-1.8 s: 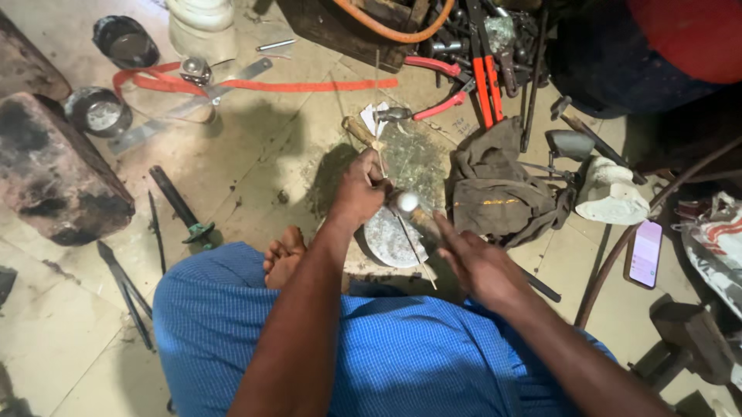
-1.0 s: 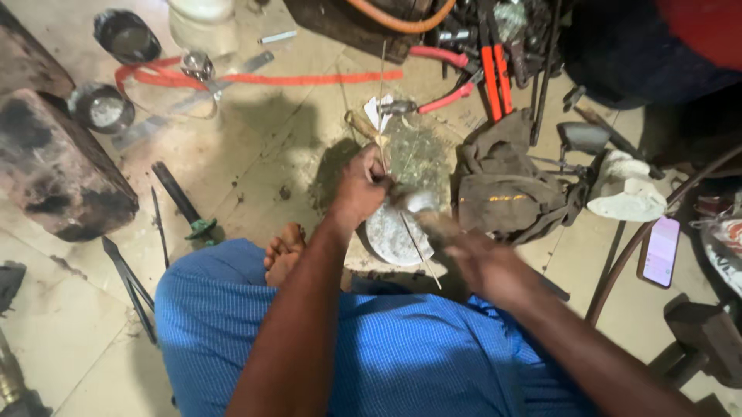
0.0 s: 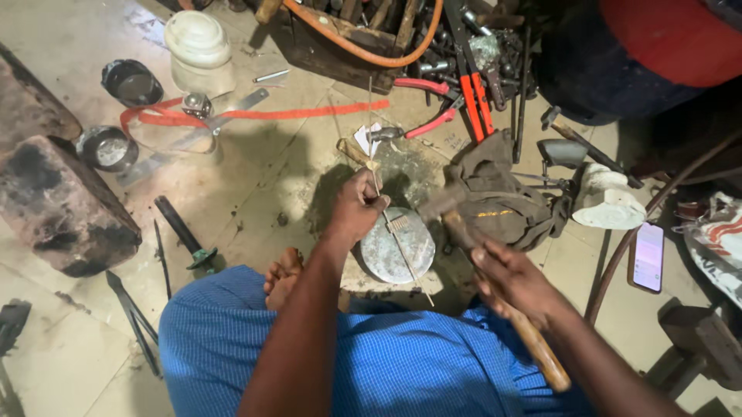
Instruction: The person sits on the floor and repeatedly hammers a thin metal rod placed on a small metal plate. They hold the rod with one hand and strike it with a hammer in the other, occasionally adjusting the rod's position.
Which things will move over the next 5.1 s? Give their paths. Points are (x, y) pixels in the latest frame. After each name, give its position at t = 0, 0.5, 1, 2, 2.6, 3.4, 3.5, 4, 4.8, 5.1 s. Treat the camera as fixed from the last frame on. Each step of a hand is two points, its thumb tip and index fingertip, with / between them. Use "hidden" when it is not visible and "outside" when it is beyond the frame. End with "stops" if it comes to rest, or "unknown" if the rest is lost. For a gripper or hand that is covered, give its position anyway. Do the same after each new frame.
hammer with wooden handle: (481, 261) (464, 269) (464, 269) (464, 269) (453, 237) (469, 240) (433, 247) (460, 244) (459, 262) (442, 260)
right hand: (477, 258)/(470, 233) (435, 289)/(428, 269) (426, 291)/(417, 277) (424, 279)/(420, 257) (473, 263)/(479, 220) (470, 263)/(480, 219) (448, 273)/(444, 231) (457, 265)/(457, 224) (469, 271)/(458, 256) (429, 296)/(415, 279)

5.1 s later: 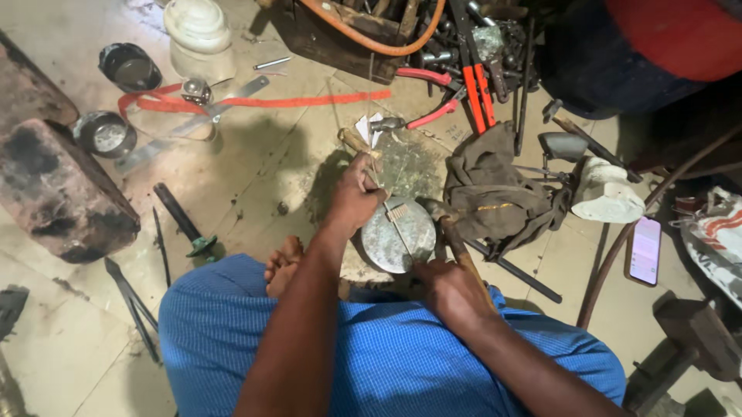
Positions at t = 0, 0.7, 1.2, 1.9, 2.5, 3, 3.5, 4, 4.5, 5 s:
hammer with wooden handle: (464, 257) (464, 257) (464, 257) (457, 231) (427, 240) (461, 227) (434, 234) (471, 279) (441, 250) (441, 250)
thin metal rod: (376, 181) (369, 177) (368, 177) (368, 176) (371, 175) (364, 166) (363, 174) stops
right hand: (428, 288)/(414, 271) (423, 278)/(418, 255) (417, 274)/(412, 255) (479, 272)/(488, 231) (454, 266)/(450, 228) (470, 258)/(476, 222) (450, 269)/(444, 230) (464, 283)/(463, 257) (429, 283)/(413, 264) (424, 270)/(419, 255)

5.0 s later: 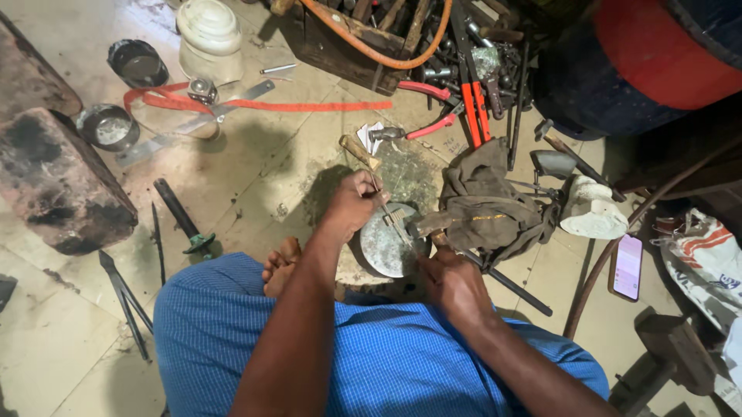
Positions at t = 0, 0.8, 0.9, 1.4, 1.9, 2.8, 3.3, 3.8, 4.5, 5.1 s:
hammer with wooden handle: (442, 243) (442, 243) (444, 240) (444, 235) (439, 230) (477, 273) (440, 246) stops
right hand: (424, 273)/(419, 258) (418, 276)/(419, 250) (438, 270)/(448, 240) (453, 241)/(437, 241) (437, 251)/(438, 214) (462, 257)/(452, 244) (431, 274)/(420, 267) (419, 280)/(409, 264) (412, 271)/(410, 252) (411, 270)/(407, 253)

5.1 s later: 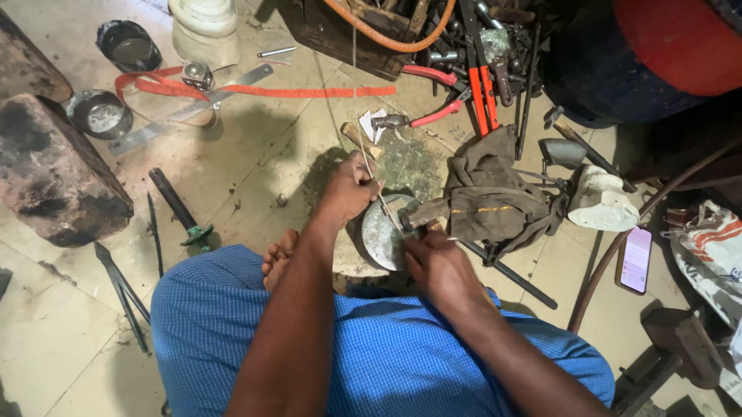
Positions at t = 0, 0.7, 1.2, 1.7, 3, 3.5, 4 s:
hammer with wooden handle: (436, 231) (424, 219) (451, 204) (465, 226) (436, 217) stops
right hand: (411, 259)/(407, 242) (423, 236)/(425, 197) (450, 226)/(458, 199) (457, 238)/(453, 215) (420, 260)/(421, 241) (414, 256)/(418, 242) (414, 247)/(427, 233)

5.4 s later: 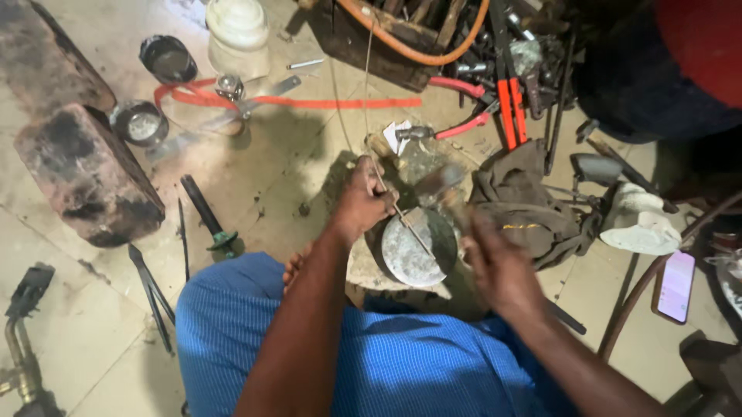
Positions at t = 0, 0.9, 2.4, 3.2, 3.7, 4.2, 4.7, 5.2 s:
hammer with wooden handle: (464, 220) (494, 229) (491, 300) hidden hidden hidden (426, 202) (474, 291)
right hand: (465, 236)/(473, 202) (491, 250)/(504, 215) (480, 282)/(483, 248) (422, 248)/(423, 237) (420, 239)/(425, 228) (428, 220)/(419, 197) (416, 226)/(411, 215) (411, 251)/(413, 238)

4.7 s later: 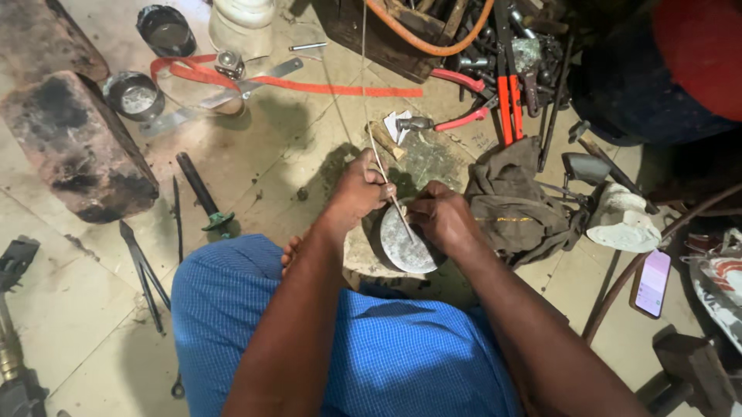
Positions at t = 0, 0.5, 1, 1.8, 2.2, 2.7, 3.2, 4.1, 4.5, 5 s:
hammer with wooden handle: (431, 195) (482, 285) (482, 285) (482, 285) (482, 285) (482, 285) (482, 285) (465, 238) (480, 227) (444, 244)
thin metal rod: (374, 151) (381, 156) (388, 153) (377, 158) (365, 166) (369, 169) (370, 171) (373, 167) stops
left hand: (393, 190)/(386, 172) (395, 189)/(392, 168) (405, 196)/(395, 171) (397, 199)/(385, 181) stops
right hand: (414, 218)/(409, 207) (409, 243)/(411, 231) (417, 243)/(416, 239) (422, 247)/(423, 242) (419, 249)/(419, 238) (420, 248)/(420, 238) (425, 253)/(423, 238) (475, 250)/(482, 208) (483, 236)/(478, 212) (457, 249)/(450, 216)

